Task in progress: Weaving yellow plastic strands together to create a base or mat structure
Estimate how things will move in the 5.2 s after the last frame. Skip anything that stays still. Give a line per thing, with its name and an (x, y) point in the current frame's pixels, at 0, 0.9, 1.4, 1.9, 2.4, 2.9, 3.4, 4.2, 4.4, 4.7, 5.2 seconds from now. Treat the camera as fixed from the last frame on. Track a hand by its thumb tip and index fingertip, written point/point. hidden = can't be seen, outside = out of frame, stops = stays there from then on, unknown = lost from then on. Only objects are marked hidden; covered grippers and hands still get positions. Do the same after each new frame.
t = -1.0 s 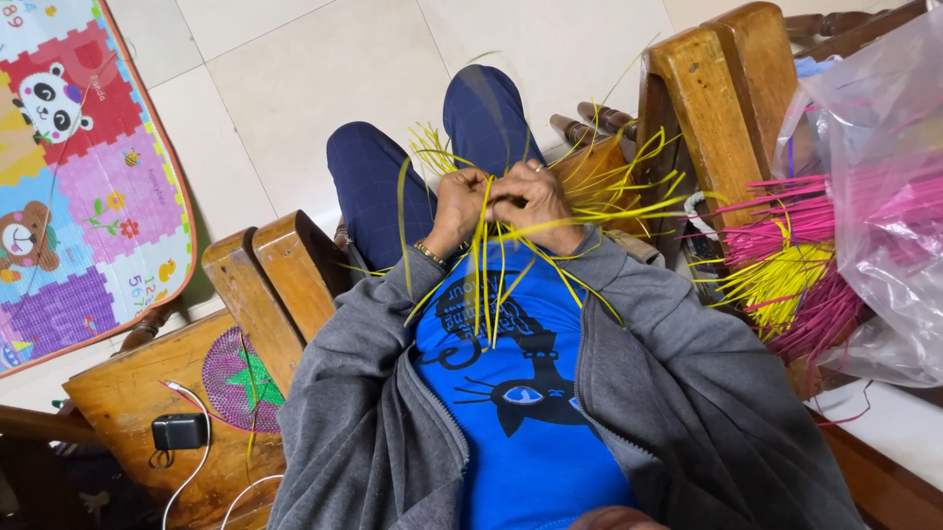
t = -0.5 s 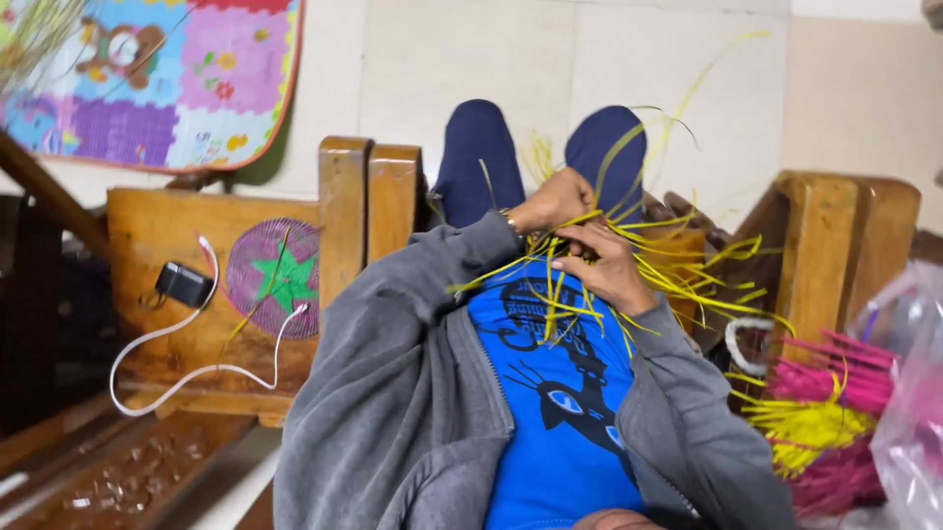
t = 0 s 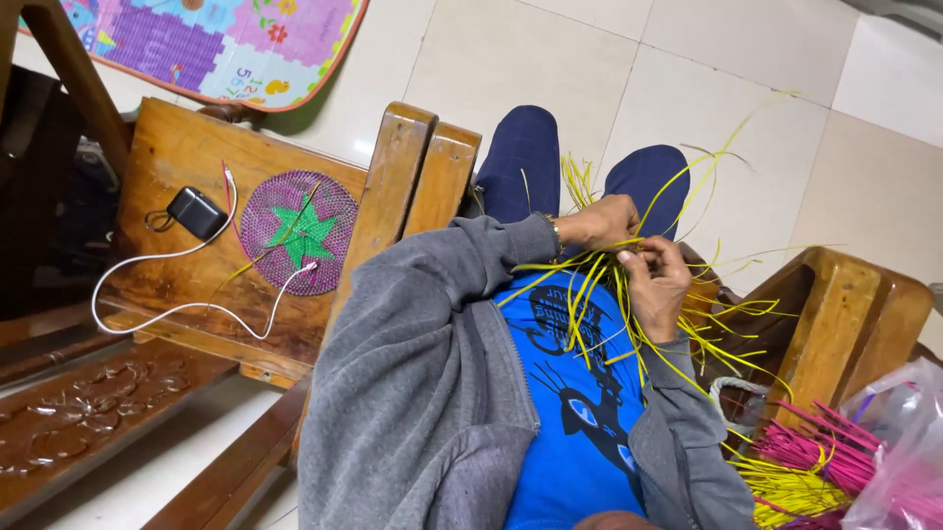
yellow plastic strand weaving: (619, 253) (630, 249) (628, 239) (631, 241) (631, 244) stops
left hand: (635, 246)/(627, 245) (625, 232)/(624, 241) (630, 223)/(624, 230) (639, 230)/(635, 238) (640, 233)/(640, 239) (637, 235)/(633, 240) stops
right hand: (624, 250)/(639, 242) (703, 228)/(717, 222) (622, 240)/(631, 228) (628, 239)/(646, 227) (623, 235)/(638, 227) (625, 239)/(639, 233) stops

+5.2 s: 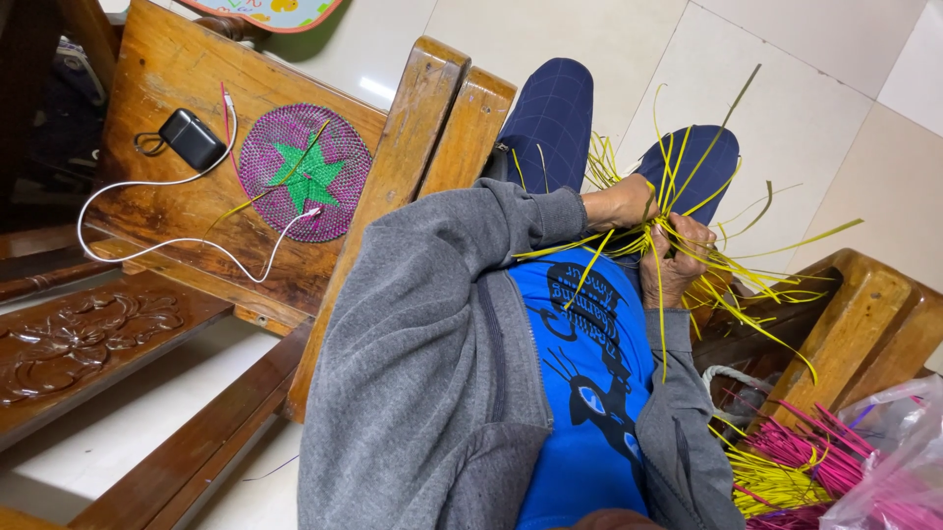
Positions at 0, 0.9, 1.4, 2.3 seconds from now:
right hand: (655, 220)/(671, 213) (657, 221)/(682, 211) (670, 227)/(679, 216) (678, 228)/(675, 233)

